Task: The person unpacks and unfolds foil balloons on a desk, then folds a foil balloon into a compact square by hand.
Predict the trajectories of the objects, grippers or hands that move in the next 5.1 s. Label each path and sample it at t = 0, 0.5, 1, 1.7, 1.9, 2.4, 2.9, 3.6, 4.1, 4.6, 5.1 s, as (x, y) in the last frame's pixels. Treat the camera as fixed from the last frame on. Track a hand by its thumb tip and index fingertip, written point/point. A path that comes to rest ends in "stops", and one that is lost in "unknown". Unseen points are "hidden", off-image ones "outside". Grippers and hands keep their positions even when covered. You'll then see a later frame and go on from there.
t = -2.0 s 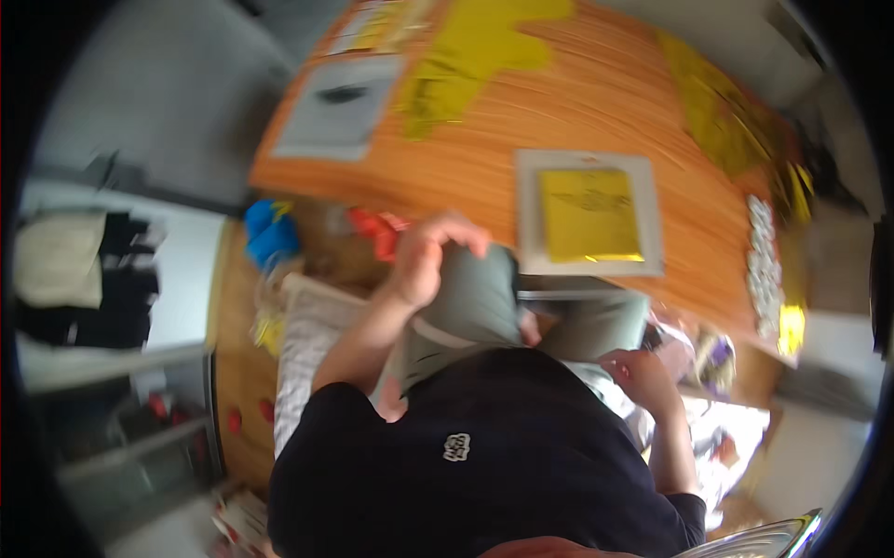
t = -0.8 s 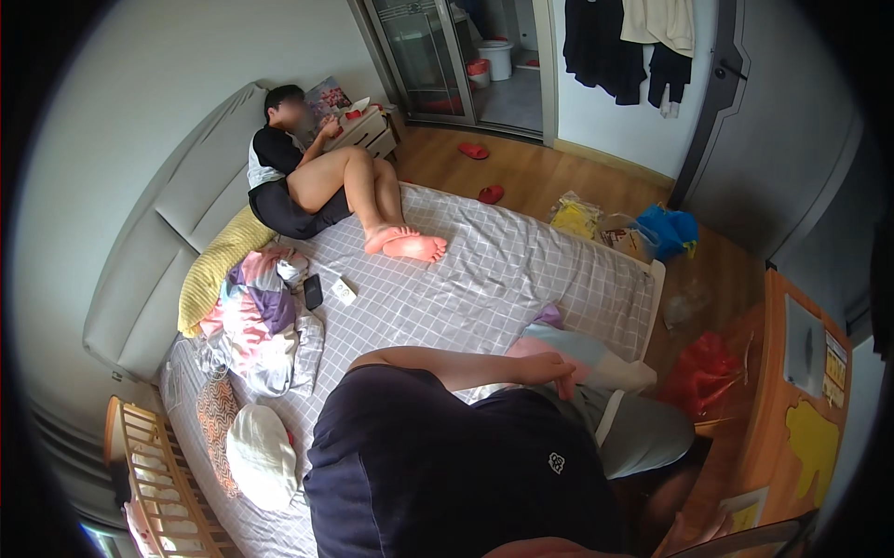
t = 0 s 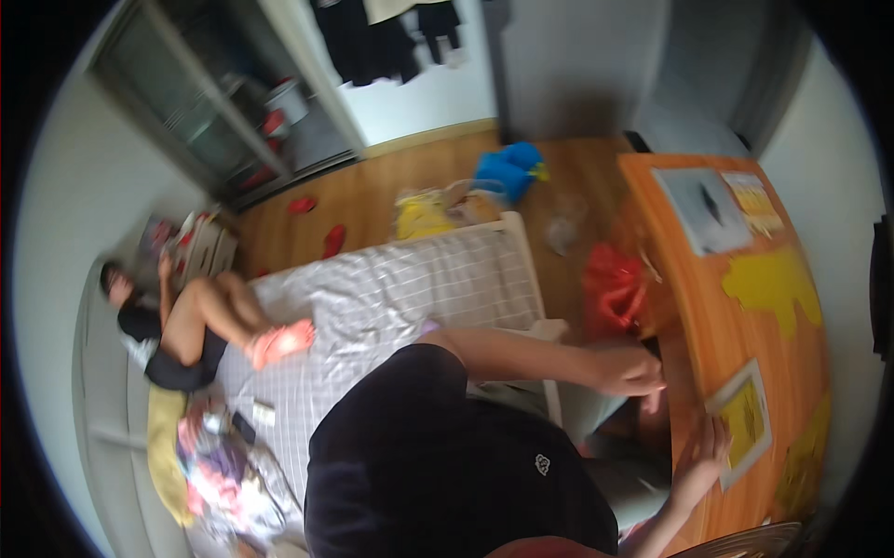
left hand: (661, 389)/(646, 410) (741, 412)/(757, 389) (730, 444)/(754, 425) (733, 438)/(754, 416) (733, 436)/(753, 416) (730, 438)/(754, 418) (720, 448)/(755, 419) (711, 459)/(759, 407) (705, 427)/(749, 406) (689, 423)/(743, 411) (705, 338)/(696, 362)
right hand: (703, 436)/(713, 417) (718, 465)/(731, 454) (710, 468)/(732, 459) (690, 460)/(715, 462) (694, 456)/(718, 459) (698, 463)/(723, 462) (714, 474)/(728, 463) (743, 430)/(756, 423) (741, 431)/(760, 423) (734, 434)/(760, 423) (758, 455)/(780, 443)

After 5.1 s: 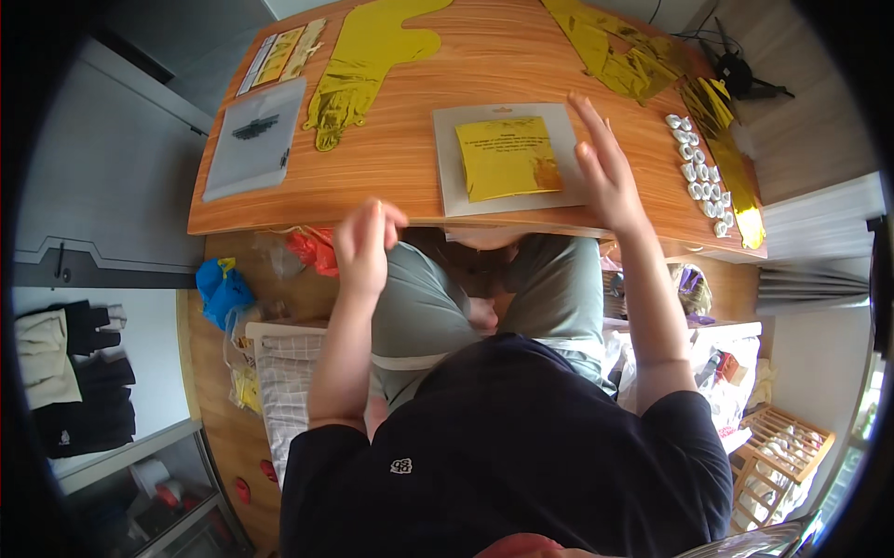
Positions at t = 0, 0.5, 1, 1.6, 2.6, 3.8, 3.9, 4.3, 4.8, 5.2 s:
clear packet with folded gold balloon and backing card: (507, 158) (511, 157) (511, 162) (519, 174) (507, 187) (511, 199) (512, 201) (513, 228) (513, 272) (562, 307)
thin adhesive backing strip: hidden hidden hidden (670, 247) (588, 251) (573, 295) (570, 299) hidden hidden hidden
left hand: (371, 205)/(403, 217) (443, 211)/(442, 241) (449, 220)/(450, 251) (453, 228)/(469, 246) (445, 245)/(450, 224) (428, 235)/(428, 212) (428, 232)/(427, 210) (403, 256)/(423, 212) (476, 315)/(492, 274) (534, 371)/(541, 354)
right hand: (576, 143)/(578, 99) (460, 246)/(457, 230) (473, 259)/(466, 244) (769, 265)/(769, 261) (585, 248)/(583, 238) (576, 264)/(577, 258) (575, 268)/(574, 265) (568, 307)/(566, 302) (528, 390)/(539, 373) (533, 369)/(529, 345)

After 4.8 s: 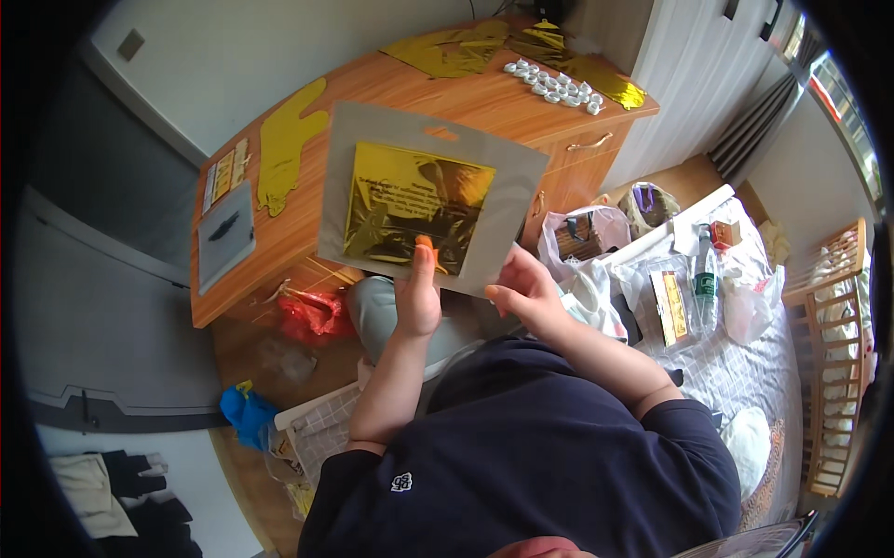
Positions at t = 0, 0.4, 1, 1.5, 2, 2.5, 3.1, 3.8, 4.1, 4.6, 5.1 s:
clear packet with folded gold balloon and backing card: (422, 204) (469, 208) (518, 287) (661, 306) (665, 300) (663, 304) (654, 299) (657, 291) stops
left hand: (413, 249)/(419, 225) (478, 263)/(480, 251) (520, 310)/(513, 305) (531, 334)/(533, 312) (522, 331)/(529, 312) (517, 336)/(526, 321) (514, 338)/(524, 323) (517, 335)/(527, 323) (517, 322)/(529, 307) (558, 262)/(561, 257) (419, 275)/(402, 246)
right hand: (488, 286)/(490, 271) (488, 275)/(476, 262) (574, 296)/(574, 282) (668, 320)/(673, 322) (682, 318)/(685, 318) (684, 309)/(686, 312) (650, 311)/(672, 296) (667, 293)/(674, 288) (654, 270)/(659, 264) (560, 262)/(553, 259) (486, 265)/(480, 271)

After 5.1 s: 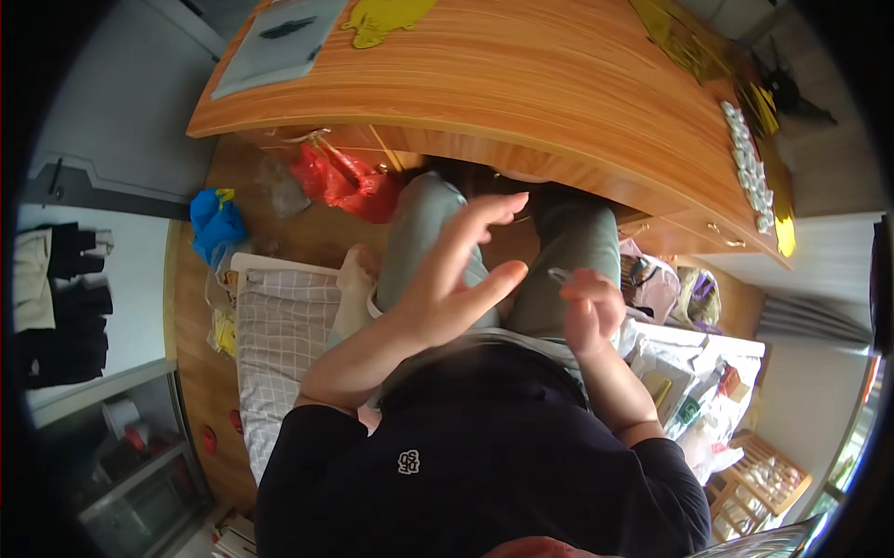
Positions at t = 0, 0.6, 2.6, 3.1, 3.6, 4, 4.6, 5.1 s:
thin adhesive backing strip: (559, 275) (371, 237) hidden hidden hidden hidden hidden hidden
gold foil letter A balloon: (687, 42) (687, 42) (687, 42) (687, 42) (687, 42) (687, 42) (676, 31) (672, 24)
left hand: (508, 273)/(515, 221) (376, 248)/(378, 242) (182, 211)/(148, 204) unknown
right hand: (576, 298)/(562, 294) (373, 235)/(356, 224) (449, 208)/(456, 205) (620, 227)/(619, 233) (663, 243)/(668, 240) (682, 56)/(679, 35) (666, 67)/(665, 61) (673, 42)/(676, 52)

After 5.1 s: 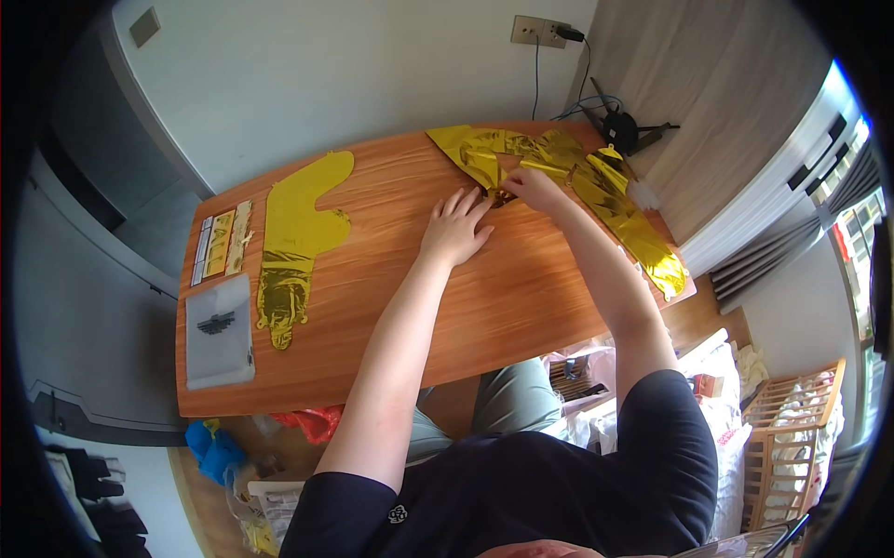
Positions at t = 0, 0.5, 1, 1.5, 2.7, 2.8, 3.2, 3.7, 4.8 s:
gold foil letter A balloon: (496, 158) (496, 158) (497, 159) (506, 152) hidden hidden hidden (749, 177) (378, 315)
left hand: (491, 227)/(488, 197) (491, 228)/(487, 203) (491, 228)/(487, 193) (494, 226)/(482, 200) (483, 220)/(465, 189) (484, 223)/(463, 192) (488, 227)/(464, 192) (498, 222)/(472, 192) (305, 322)/(315, 313)
right hand: (500, 184)/(508, 188) (503, 193)/(506, 186) (504, 199)/(515, 192) (521, 124)/(531, 124) unknown

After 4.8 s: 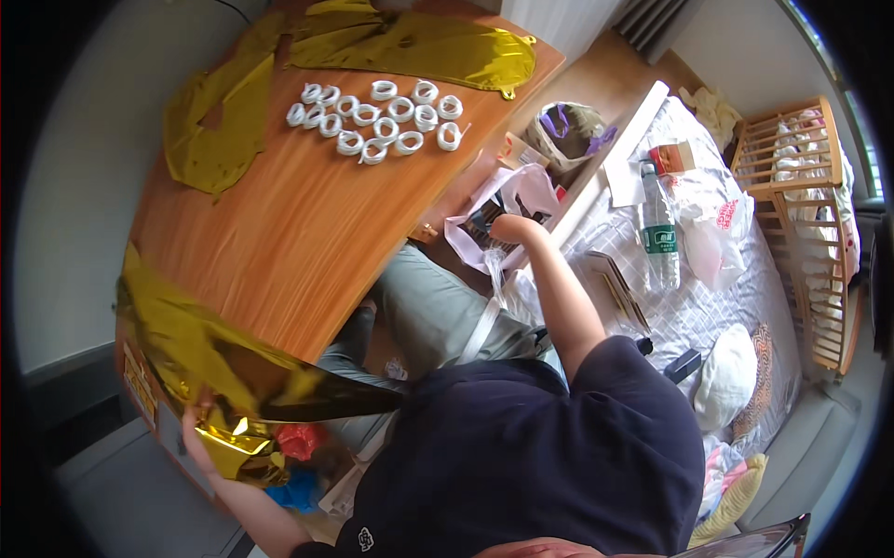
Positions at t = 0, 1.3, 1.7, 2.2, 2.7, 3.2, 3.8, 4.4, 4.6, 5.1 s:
gold foil letter A balloon: (223, 370) (252, 290) (241, 315) (200, 402) stops
gold foil letter F balloon: (158, 335) (158, 335) (158, 335) (158, 335) (158, 335) (166, 340) (167, 328) (171, 335) (170, 326) (174, 321)
left hand: (202, 410)/(206, 391) (231, 386)/(207, 350) (241, 365)/(209, 327) (201, 368)/(164, 344) (201, 416)/(183, 420) (215, 410)/(194, 417) (210, 403)/(202, 404) (215, 405)/(200, 409) (207, 403)/(175, 418) (217, 401)/(188, 406)
right hand: (489, 241)/(493, 240) (556, 227)/(562, 229) (591, 299)/(595, 286) (495, 325)/(513, 312) (214, 404)/(209, 400) (206, 399)/(203, 387) (172, 364)/(175, 344) (164, 369)/(169, 351) (183, 372)/(180, 349) (166, 373)/(173, 365)

